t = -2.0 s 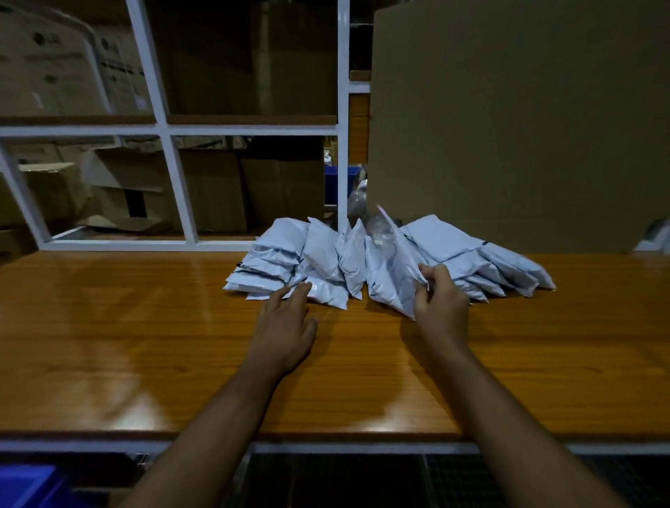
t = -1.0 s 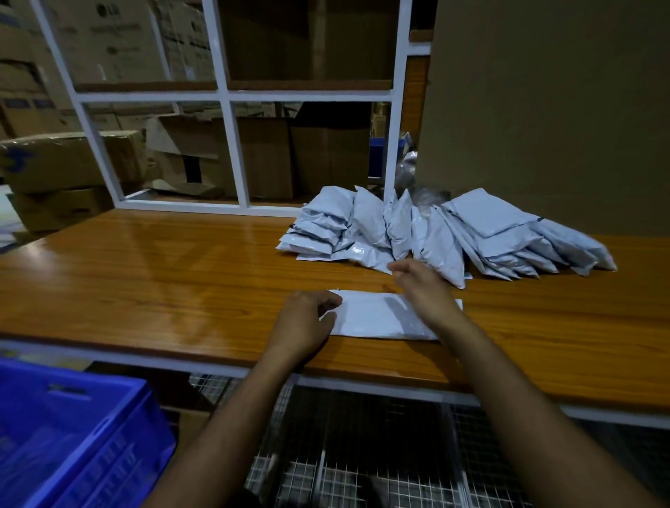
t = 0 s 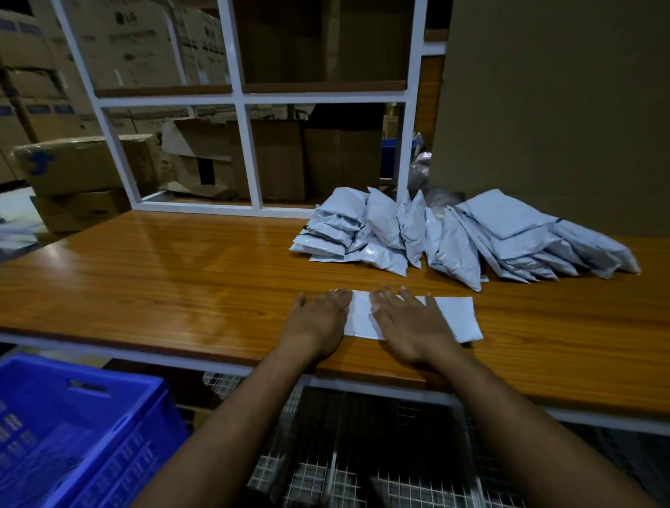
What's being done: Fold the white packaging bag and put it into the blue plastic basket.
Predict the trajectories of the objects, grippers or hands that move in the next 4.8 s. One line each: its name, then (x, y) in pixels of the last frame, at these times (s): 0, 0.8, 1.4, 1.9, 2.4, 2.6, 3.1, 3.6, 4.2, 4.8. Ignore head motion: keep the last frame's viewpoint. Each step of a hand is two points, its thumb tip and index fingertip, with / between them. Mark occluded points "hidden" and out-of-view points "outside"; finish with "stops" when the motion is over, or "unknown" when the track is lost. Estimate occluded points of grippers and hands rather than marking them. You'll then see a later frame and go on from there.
white packaging bag with black strip: (403, 317) (399, 319) (406, 319) (409, 320) (404, 320) (400, 324) (397, 321) (404, 322) (407, 301) (408, 322)
left hand: (344, 304)/(350, 285) (376, 309)/(374, 288) (386, 298)/(367, 272) (405, 315)/(396, 290) (403, 305)/(402, 290) (373, 295)/(376, 277) (367, 314)/(360, 289) (369, 316)/(355, 289) (351, 296)/(344, 248) (326, 296)/(346, 277)
right hand: (374, 306)/(373, 287) (416, 301)/(413, 288) (417, 313)/(423, 290) (443, 318)/(446, 291) (447, 287)/(458, 265) (402, 277)/(412, 260) (412, 308)/(413, 290) (459, 314)/(465, 293) (458, 313)/(474, 276) (455, 289)/(430, 277)

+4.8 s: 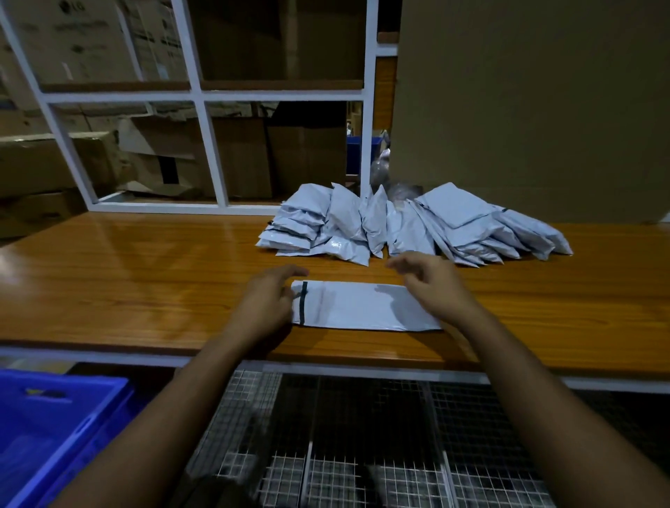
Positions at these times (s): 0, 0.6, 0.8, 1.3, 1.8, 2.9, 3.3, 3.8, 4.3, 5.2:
white packaging bag with black strip: (366, 306) (356, 308) (360, 308) (359, 305) (364, 308) (122, 364) outside outside outside hidden
left hand: (290, 286)/(308, 268) (332, 297)/(333, 278) (332, 298)/(332, 278) (384, 298)/(373, 281) (360, 296)/(325, 278) (89, 350)/(114, 328) outside outside outside (258, 285)/(267, 252)
right hand: (408, 274)/(385, 263) (358, 296)/(358, 275) (389, 294)/(392, 275) (398, 295)/(402, 277) (396, 296)/(400, 278) (161, 360)/(163, 349) outside outside outside (304, 279)/(303, 254)

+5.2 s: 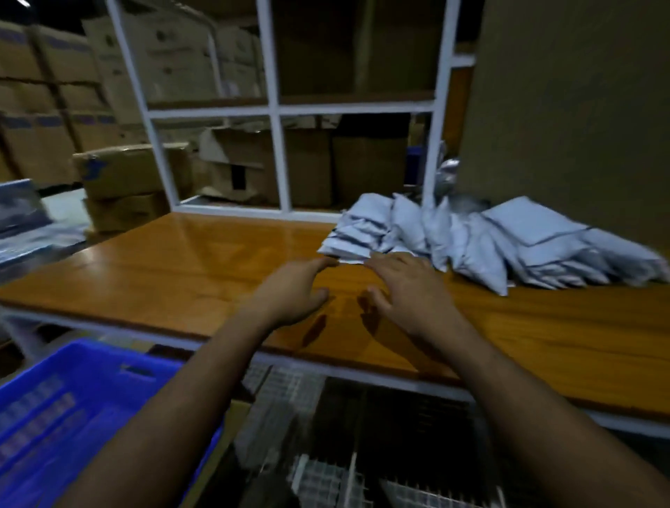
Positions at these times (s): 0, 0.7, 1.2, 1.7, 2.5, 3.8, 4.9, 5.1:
white packaging bag: (532, 221) (532, 221) (520, 216) (428, 302) (426, 312) (423, 315) (443, 316) (442, 315)
left hand: (326, 290)/(335, 260) (403, 283)/(405, 262) (401, 284)/(403, 261) (375, 261)/(379, 256) (380, 289)/(385, 279) (407, 290)/(412, 281) (433, 306)/(429, 290) (434, 306)/(427, 290)
right hand: (372, 288)/(370, 264) (518, 240)/(517, 229) (546, 233)/(538, 231) (471, 320)/(466, 315) (409, 297)/(405, 286) (419, 309)/(421, 288) (463, 292)/(465, 316) (452, 311)/(460, 293)

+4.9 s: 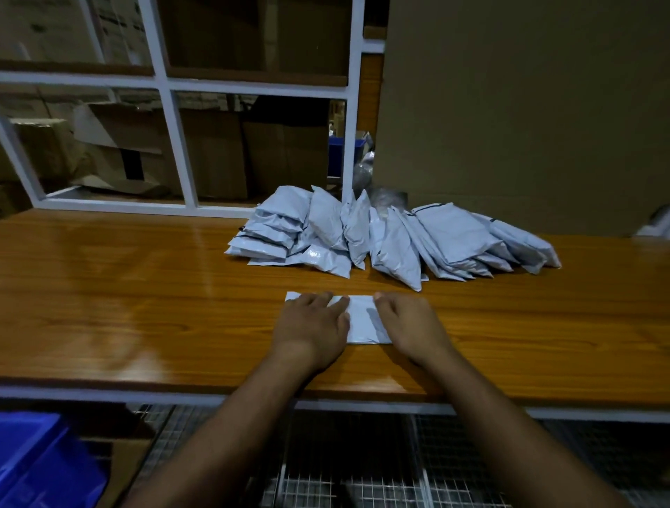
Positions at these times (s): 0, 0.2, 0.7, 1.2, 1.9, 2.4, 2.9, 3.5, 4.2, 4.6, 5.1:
white packaging bag: (358, 319) (358, 317) (352, 318) (338, 317) (344, 318) (341, 317) (346, 317) (362, 337) (351, 331) (345, 330) (352, 329)
left hand: (349, 309)/(346, 291) (349, 309)/(344, 290) (369, 307)/(365, 290) (318, 291)/(324, 270) (319, 300)/(317, 282) (312, 304)/(308, 286) (299, 301)/(279, 300) (326, 327)/(299, 295) (265, 328)/(294, 322) (309, 318)/(311, 301) (312, 314)/(317, 298)
right hand: (377, 292)/(380, 318) (368, 313)/(377, 291) (397, 285)/(393, 271) (348, 311)/(353, 286) (333, 306)/(337, 292) (328, 310)/(336, 285) (379, 312)/(406, 309) (392, 309)/(398, 284) (400, 356)/(398, 352) (352, 287)/(346, 276) (320, 324)/(324, 297)

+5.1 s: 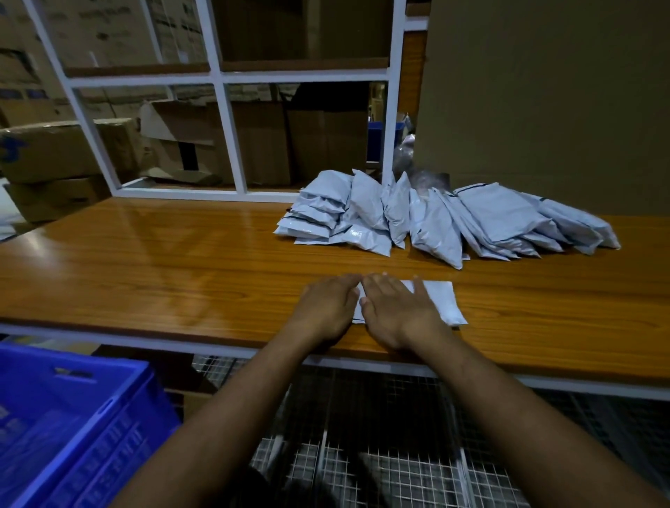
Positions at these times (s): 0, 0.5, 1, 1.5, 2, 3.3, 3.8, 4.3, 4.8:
white packaging bag: (393, 302) (385, 301) (397, 303) (398, 301) (392, 300) (356, 317) (167, 372) outside outside
left hand: (356, 286)/(359, 272) (357, 283)/(359, 271) (381, 291)/(378, 268) (409, 293)/(398, 269) (361, 257)/(353, 231) (372, 368)/(366, 295) (131, 368)/(165, 342) outside outside
right hand: (363, 295)/(366, 273) (389, 299)/(392, 272) (419, 291)/(419, 274) (414, 301)/(420, 269) (395, 269)/(393, 257) (405, 299)/(414, 320) (230, 311)/(232, 329) outside outside

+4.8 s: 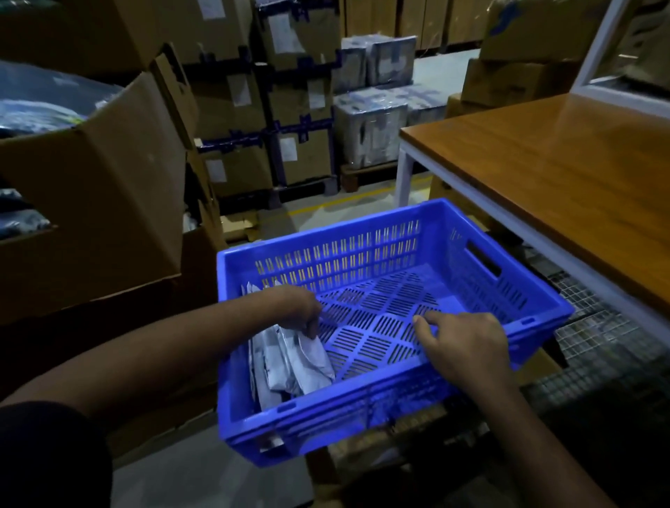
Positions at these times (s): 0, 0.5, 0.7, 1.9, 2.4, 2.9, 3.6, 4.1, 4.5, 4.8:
left hand: (301, 329)/(309, 332) (322, 348)/(312, 322) (336, 340)/(332, 308) outside outside outside outside outside outside outside

